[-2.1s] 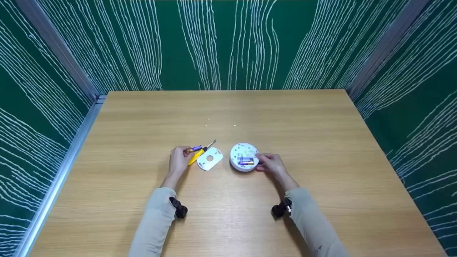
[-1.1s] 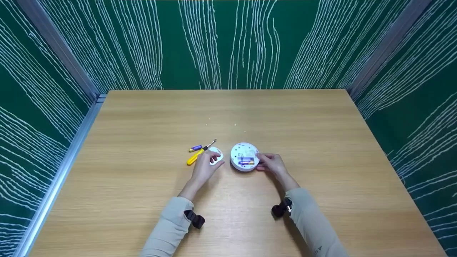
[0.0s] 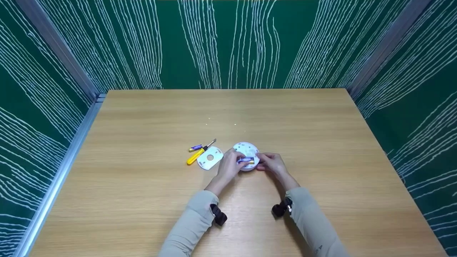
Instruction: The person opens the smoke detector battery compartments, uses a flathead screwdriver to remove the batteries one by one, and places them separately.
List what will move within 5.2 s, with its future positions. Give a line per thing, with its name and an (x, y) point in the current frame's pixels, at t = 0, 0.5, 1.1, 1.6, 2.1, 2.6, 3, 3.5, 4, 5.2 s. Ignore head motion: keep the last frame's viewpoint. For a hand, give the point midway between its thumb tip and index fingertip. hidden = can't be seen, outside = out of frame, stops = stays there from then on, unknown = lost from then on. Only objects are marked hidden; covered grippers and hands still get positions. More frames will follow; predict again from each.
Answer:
purple and yellow battery: (248, 163) (247, 162) (247, 163) (248, 163) (247, 161) (243, 157) (229, 151) (208, 145) (195, 139) (191, 142)
left hand: (256, 159) (259, 159) (259, 160) (259, 160) (261, 159) (256, 155) (243, 149) (220, 144) (208, 137) (204, 139)

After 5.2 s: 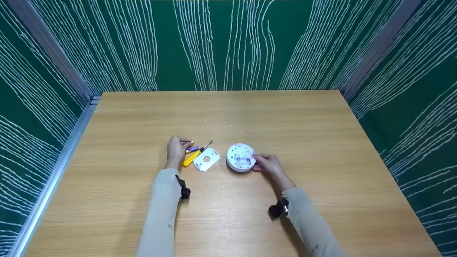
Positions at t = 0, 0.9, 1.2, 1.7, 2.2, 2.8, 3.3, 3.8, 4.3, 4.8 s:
left hand: (201, 141) (201, 140) (201, 139) (204, 141) (210, 149) (217, 156) (218, 159) (219, 159) (219, 157) (222, 161)

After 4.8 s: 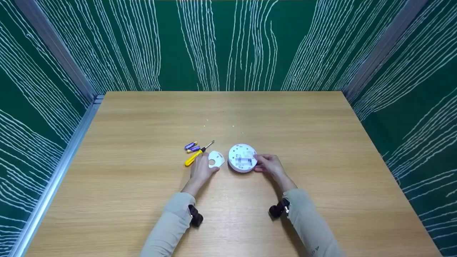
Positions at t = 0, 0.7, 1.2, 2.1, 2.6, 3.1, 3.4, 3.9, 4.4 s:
white cover plate with center hole: (214, 161) (216, 162) (216, 162) (218, 160) (218, 158) (221, 157) (224, 157) (230, 157) (236, 154)
left hand: (224, 161) (225, 162) (225, 161) (226, 163) (226, 160) (231, 158) (232, 158) (238, 158) (244, 155)
right hand: (264, 156) (263, 155) (264, 157) (261, 164) (258, 165) (259, 166) (266, 161) (267, 154) (265, 154)

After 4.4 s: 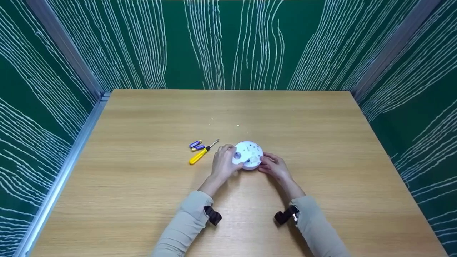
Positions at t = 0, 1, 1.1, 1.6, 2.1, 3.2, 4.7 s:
white cover plate with center hole: (241, 154) (250, 153) stops
left hand: (249, 155) (259, 155) (259, 155) (260, 156) (259, 156) (256, 151) (247, 155)
right hand: (270, 154) (269, 158) (270, 158) (269, 158) (269, 158) (271, 155) (270, 142)

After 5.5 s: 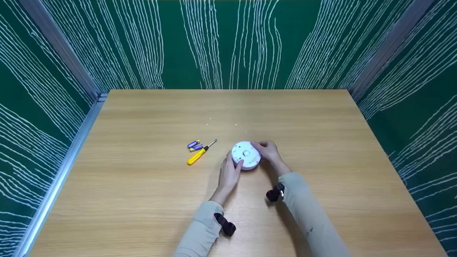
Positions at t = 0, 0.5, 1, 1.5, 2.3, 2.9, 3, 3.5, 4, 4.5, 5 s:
right hand: (263, 142) (265, 145) (266, 147) (266, 148) (268, 148) (271, 149) (270, 149) (271, 150) (271, 151) stops

